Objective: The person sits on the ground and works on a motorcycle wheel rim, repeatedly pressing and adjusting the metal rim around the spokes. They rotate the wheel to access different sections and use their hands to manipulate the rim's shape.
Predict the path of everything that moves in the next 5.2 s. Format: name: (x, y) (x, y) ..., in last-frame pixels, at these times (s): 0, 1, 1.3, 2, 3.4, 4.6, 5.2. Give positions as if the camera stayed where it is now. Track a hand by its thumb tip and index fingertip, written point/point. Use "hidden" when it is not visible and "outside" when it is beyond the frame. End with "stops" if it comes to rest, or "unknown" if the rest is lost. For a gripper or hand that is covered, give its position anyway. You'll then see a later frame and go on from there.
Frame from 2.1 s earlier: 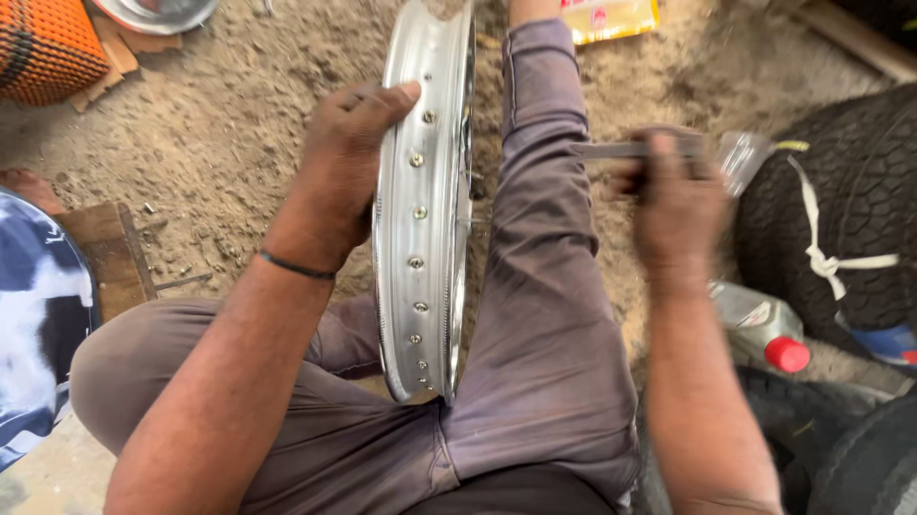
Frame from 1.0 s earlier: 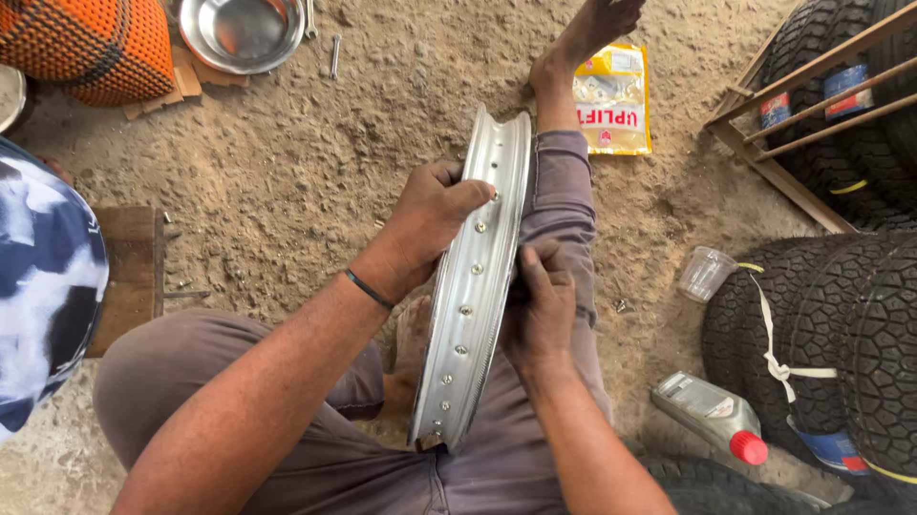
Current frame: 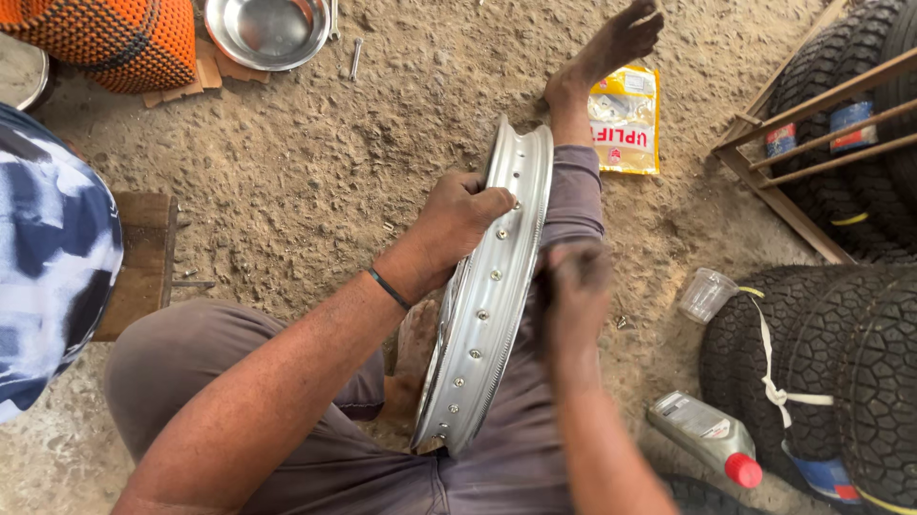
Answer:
small brass-tinted spoke nipple: (500, 233) (499, 233) (501, 231) (502, 229) (508, 244) (506, 239) (515, 248)
left hand: (508, 197)/(512, 212) (509, 197)/(516, 208) (511, 194)/(515, 207) (511, 194)/(520, 208) (516, 204)/(525, 217) (515, 205)/(521, 217) (511, 233)/(522, 219)
right hand: (559, 233)/(572, 235) (536, 264)/(545, 265) (571, 196)/(574, 200) (570, 171)/(572, 162) (570, 170)/(571, 159) (544, 267)/(561, 273) (587, 233)/(576, 238)

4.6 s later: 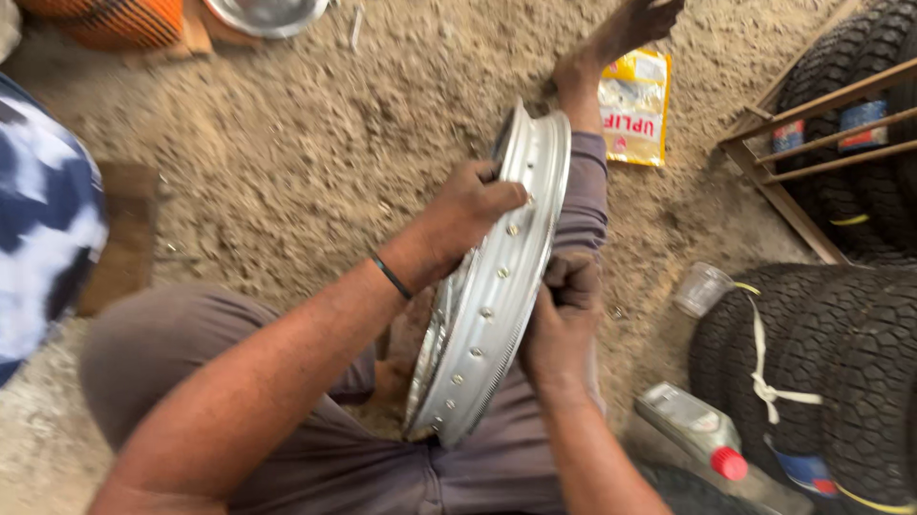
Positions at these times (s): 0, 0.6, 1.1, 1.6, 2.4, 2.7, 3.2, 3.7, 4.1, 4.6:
small steel spanner: hidden hidden (556, 233) (570, 226) (567, 185) (568, 192) (571, 192) (584, 175) (577, 184) (579, 176)
small metal spoke nipple: hidden (537, 207) (532, 201) (534, 199) (523, 191) (546, 194) (545, 190) (544, 186) (543, 183) hidden
small brass-tinted spoke nipple: (512, 230) (521, 240) (514, 234) (516, 231) (516, 228) (515, 227) (521, 221) stops
left hand: (523, 196)/(527, 209) (516, 225)/(529, 211) (533, 211)/(539, 197) (529, 192)/(526, 188) (514, 197)/(517, 188) (520, 201)/(521, 193) (529, 204)/(539, 187) (535, 191)/(542, 176) stops
right hand: (549, 260)/(566, 266) (591, 225)/(580, 230) (575, 210)/(570, 213) (577, 207)/(570, 204) (527, 206)/(559, 176) (534, 205)/(552, 186) (549, 194)/(558, 175) stops

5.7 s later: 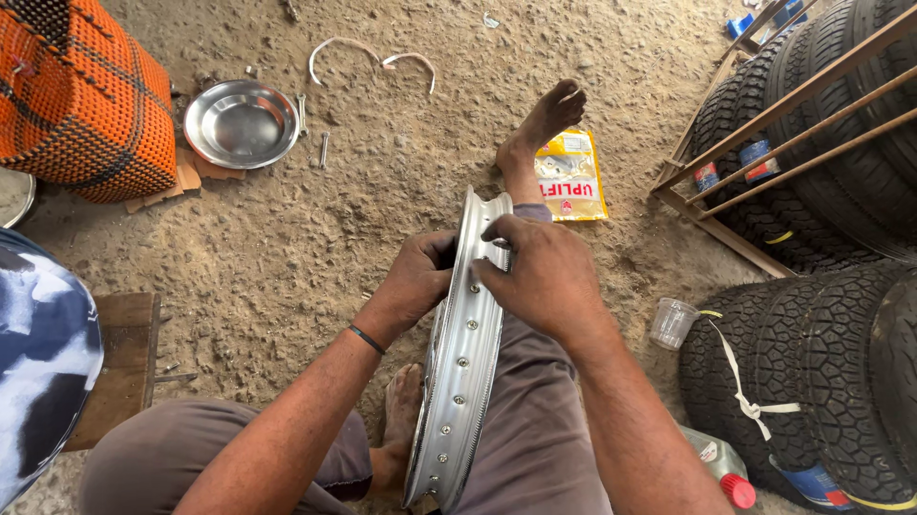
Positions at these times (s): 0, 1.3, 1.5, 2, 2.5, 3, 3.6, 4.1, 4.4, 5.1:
silver spoked motorcycle wheel rim: (464, 343) (461, 348) (462, 349) (460, 348) (462, 341) (476, 312) (468, 321) (469, 325) (469, 333) (467, 316)
small steel spanner: (502, 243) hidden hidden hidden hidden hidden hidden hidden hidden (519, 328)
left hand: (479, 268)/(486, 250) (480, 277)/(482, 265) (479, 279)/(482, 266) (478, 275)/(481, 266) (450, 260)/(455, 242) (485, 290)/(491, 294) (477, 280)/(472, 308) (478, 280)/(482, 296) (477, 282)/(489, 294) (471, 286)/(486, 294)
right hand: (482, 267)/(489, 250) (479, 271)/(489, 251) (479, 272)/(488, 252) (480, 271)/(487, 255) (590, 258)/(598, 257) (608, 343)/(613, 349) (513, 275)/(503, 283) (532, 265)/(529, 281) (516, 296)/(515, 314) (517, 318)/(530, 317)

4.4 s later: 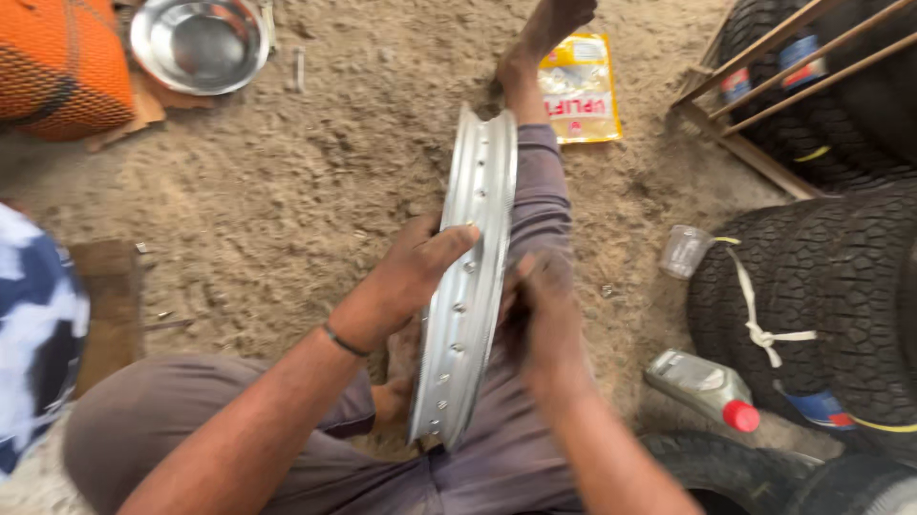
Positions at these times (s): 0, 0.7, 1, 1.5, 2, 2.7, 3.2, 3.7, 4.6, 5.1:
small steel spanner: hidden (523, 271) (520, 184) (534, 279) (526, 275) (536, 260) (529, 247) (520, 226) (517, 226) (513, 220)
left hand: (475, 221)/(488, 235) (468, 227)/(486, 234) (480, 221)/(483, 226) (463, 243)/(477, 230) (476, 251)/(485, 230) (471, 242)/(479, 218) stops
right hand: (519, 236)/(518, 256) (520, 260)/(534, 258) (519, 179)/(508, 172) (545, 253)/(541, 238) (534, 252)/(528, 240) (532, 251)/(527, 241) (507, 238)/(511, 211) (464, 238)/(473, 221) stops

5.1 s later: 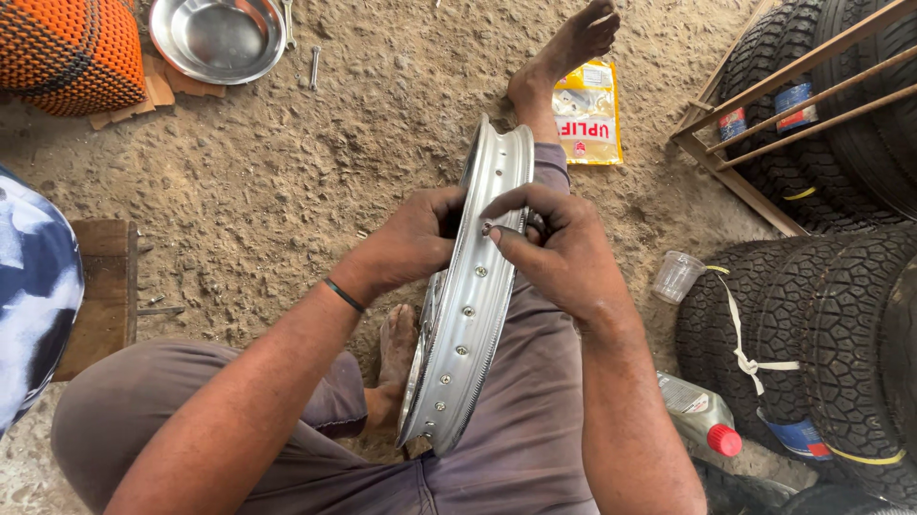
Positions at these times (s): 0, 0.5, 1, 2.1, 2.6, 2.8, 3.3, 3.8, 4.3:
silver spoked motorcycle wheel rim: (473, 286) (471, 287) (470, 288) (469, 291) (468, 292) (475, 290) (474, 258) (482, 258) (476, 267)
small steel spanner: (527, 223) (528, 220) (522, 221) hidden hidden hidden hidden (597, 270) (536, 297)
small brass-tinted spoke nipple: (486, 227) hidden hidden hidden (478, 228) hidden hidden hidden (619, 322)
left hand: (483, 247)/(494, 219) (481, 247)/(492, 226) (478, 253)/(490, 237) (476, 241)/(489, 237) (482, 240)/(493, 227) (479, 246)/(489, 237) (468, 253)/(461, 263) (485, 249)/(481, 265) (480, 253)/(496, 265)
right hand: (486, 235)/(490, 220) (486, 236)/(492, 222) (487, 237)/(494, 222) (487, 236)/(500, 216) (487, 234)/(496, 218) (492, 217)/(500, 200) (624, 280)/(631, 281) (617, 254)/(599, 265) (543, 268)/(537, 266)

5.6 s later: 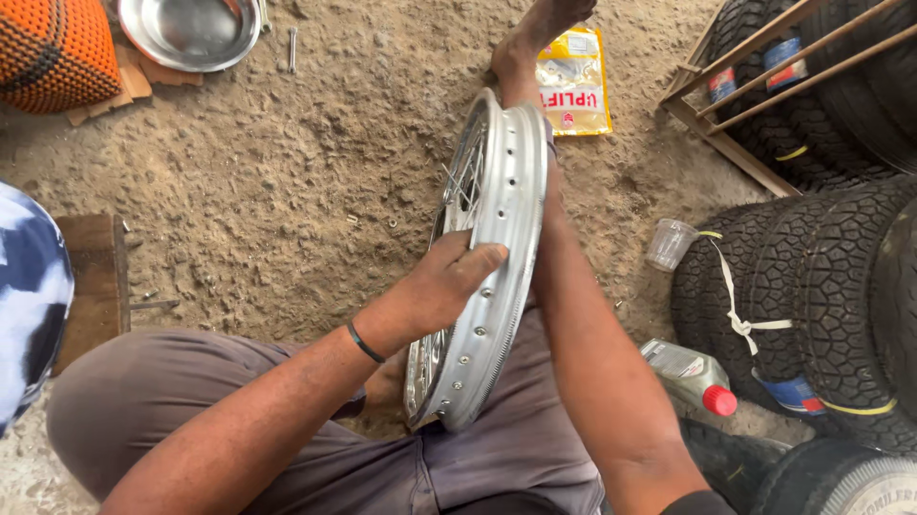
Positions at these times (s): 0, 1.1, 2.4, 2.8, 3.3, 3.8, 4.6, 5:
silver spoked motorcycle wheel rim: (487, 260) (475, 260) (476, 261) (473, 267) (472, 264) (468, 269) (476, 263) (470, 271)
right hand: (538, 150)/(508, 146) (508, 224)/(504, 209) (509, 166)/(486, 168) (533, 230)/(534, 237) (497, 199)/(494, 174) (504, 203)/(498, 191) (531, 254)/(540, 259) (505, 198)/(498, 183)

